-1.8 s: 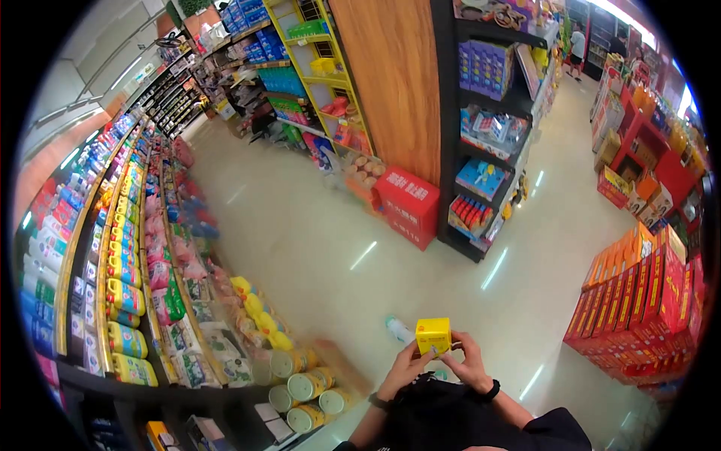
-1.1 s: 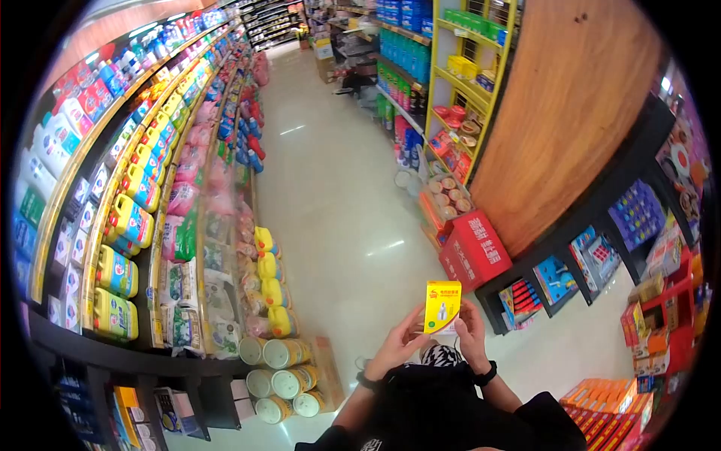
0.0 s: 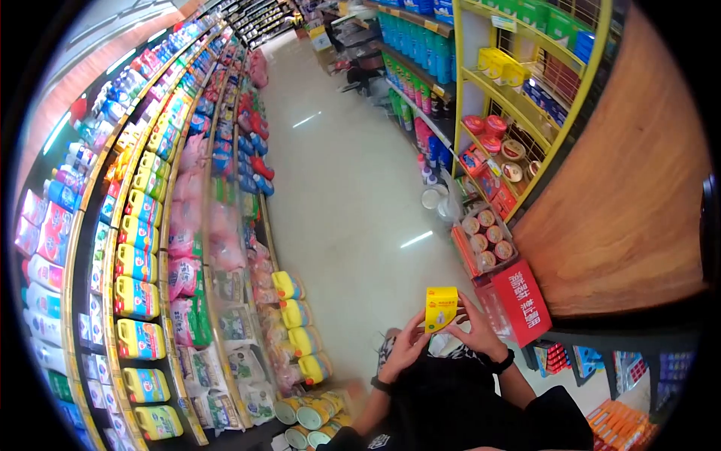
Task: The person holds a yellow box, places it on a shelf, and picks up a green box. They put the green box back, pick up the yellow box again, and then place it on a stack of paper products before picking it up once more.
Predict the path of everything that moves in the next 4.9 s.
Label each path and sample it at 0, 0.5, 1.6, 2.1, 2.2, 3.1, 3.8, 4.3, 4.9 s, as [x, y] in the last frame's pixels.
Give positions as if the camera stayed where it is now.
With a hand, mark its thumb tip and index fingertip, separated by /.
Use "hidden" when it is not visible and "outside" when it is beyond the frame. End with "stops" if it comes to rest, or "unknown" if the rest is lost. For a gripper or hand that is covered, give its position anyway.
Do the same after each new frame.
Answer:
small yellow box: [440, 309] [411, 234] [488, 93] [512, 69] [514, 72] [513, 81] stops
left hand: [430, 333]/[426, 308] [404, 251]/[403, 237] [461, 121]/[471, 101] [495, 86]/[501, 71] [499, 85]/[504, 71] [465, 91]/[473, 89] [421, 120]/[431, 122] [415, 138]/[426, 140] [398, 230]/[409, 238]
right hand: [448, 326]/[459, 289] [413, 249]/[430, 217] [490, 105]/[504, 89] [514, 81]/[525, 70] [515, 82]/[525, 73] [509, 80]/[530, 83] [409, 168]/[415, 170] [393, 184]/[400, 200] [371, 260]/[384, 274]

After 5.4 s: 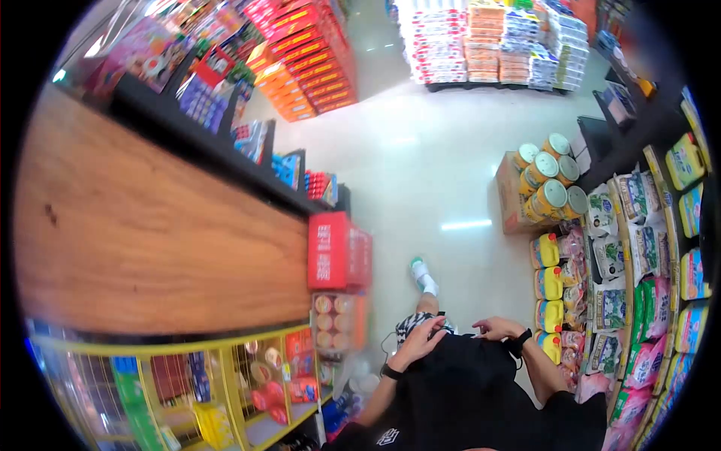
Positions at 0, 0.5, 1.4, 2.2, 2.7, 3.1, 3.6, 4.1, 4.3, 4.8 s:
left hand: [444, 329]/[444, 314] [462, 217]/[463, 205] [487, 126]/[482, 122] [479, 63]/[477, 61] [475, 54]/[477, 56] [491, 40]/[496, 41] [504, 35]/[506, 37] [512, 19]/[514, 19] [509, 10]/[504, 6] [509, 5]/[502, 1]
right hand: [475, 338]/[475, 322] [480, 265]/[474, 252] [514, 181]/[500, 177] [490, 73]/[487, 76] [476, 52]/[472, 51] [490, 39]/[489, 40] [511, 33]/[510, 35] [518, 21]/[518, 22] [513, 9]/[514, 7] [509, 4]/outside

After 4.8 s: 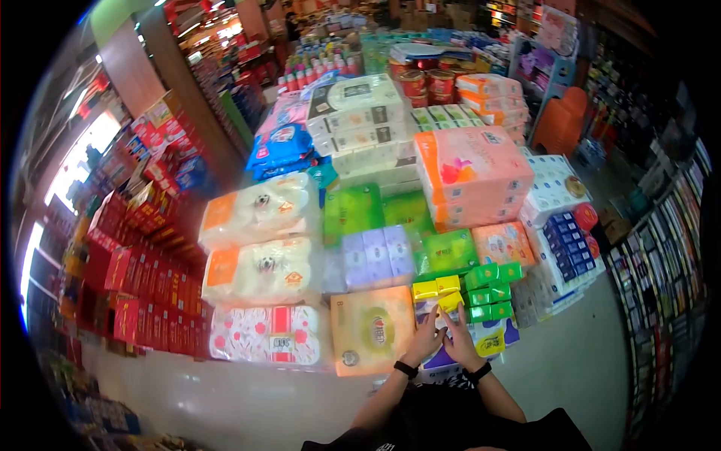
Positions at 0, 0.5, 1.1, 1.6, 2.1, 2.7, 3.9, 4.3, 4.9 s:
small yellow box: [449, 302] [451, 309] [445, 367] [413, 404] outside outside outside hidden hidden
left hand: [446, 328]/[434, 302] [447, 319]/[434, 299] [442, 379]/[426, 369] [408, 413]/[396, 406] outside outside outside unknown
right hand: [445, 334]/[444, 309] [456, 340]/[455, 312] [453, 374]/[441, 343] [419, 410]/[408, 397] outside outside outside unknown

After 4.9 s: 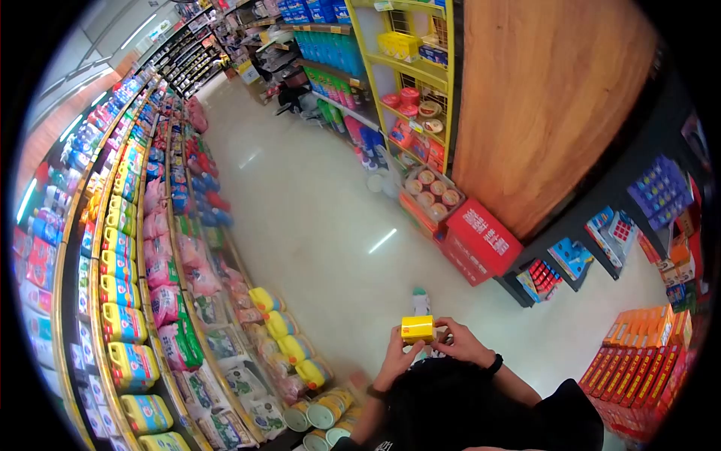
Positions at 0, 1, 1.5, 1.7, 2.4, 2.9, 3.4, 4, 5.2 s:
small yellow box: [417, 329] [377, 201] [334, 160] [339, 148] [373, 71] [381, 46] [391, 55] [388, 56] hidden
left hand: [422, 339]/[414, 323] [370, 191]/[364, 194] [331, 160]/[330, 159] [333, 147]/[332, 143] [358, 83]/[361, 67] [372, 60]/[375, 51] [372, 57]/[381, 52] [342, 101]/[361, 93] [317, 223]/[321, 234]
right hand: [434, 342]/[436, 321] [376, 204]/[381, 186] [331, 159]/[338, 144] [335, 148]/[344, 134] [373, 68]/[384, 62] [379, 46]/[390, 38] [384, 56]/[396, 52] [353, 93]/[359, 88] [303, 89]/[312, 93]

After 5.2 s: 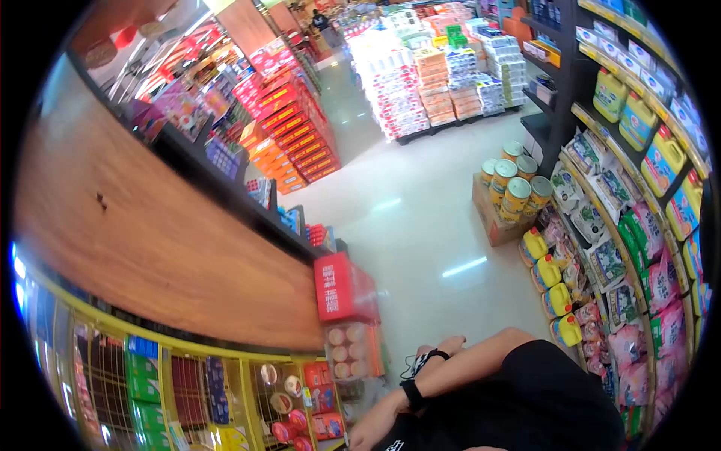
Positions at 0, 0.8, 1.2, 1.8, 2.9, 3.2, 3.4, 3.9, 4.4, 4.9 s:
left hand: [459, 347]/[461, 338] [456, 269]/[455, 266] [451, 249]/[450, 248] [441, 192]/[440, 193] [427, 105]/[426, 107] [430, 99]/[430, 101] [435, 86]/[436, 87] [459, 69]/[460, 69] [463, 59]/[463, 60] [466, 48]/[464, 49]
right hand: outside [371, 299]/[368, 300] [375, 251]/[355, 256] [383, 165]/[370, 176] [383, 76]/[385, 81] [431, 82]/[435, 84] [447, 80]/[450, 82] [469, 73]/[473, 76] [470, 65]/[472, 66] [468, 46]/[470, 44]

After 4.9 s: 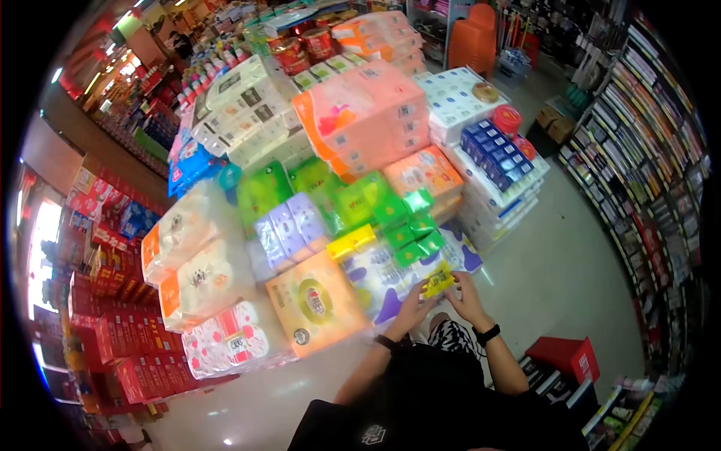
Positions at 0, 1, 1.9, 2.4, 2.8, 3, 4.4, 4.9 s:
small green box: [431, 244] [428, 250] [446, 284] [398, 367] outside outside outside outside
left hand: [438, 299]/[428, 279] [445, 266]/[421, 263] [449, 292]/[426, 285] [400, 375]/[386, 367] outside outside outside outside
right hand: [445, 290]/[451, 270] [440, 265]/[431, 239] [449, 290]/[441, 271] [417, 369]/[401, 353] [392, 443]/[363, 437] outside outside outside

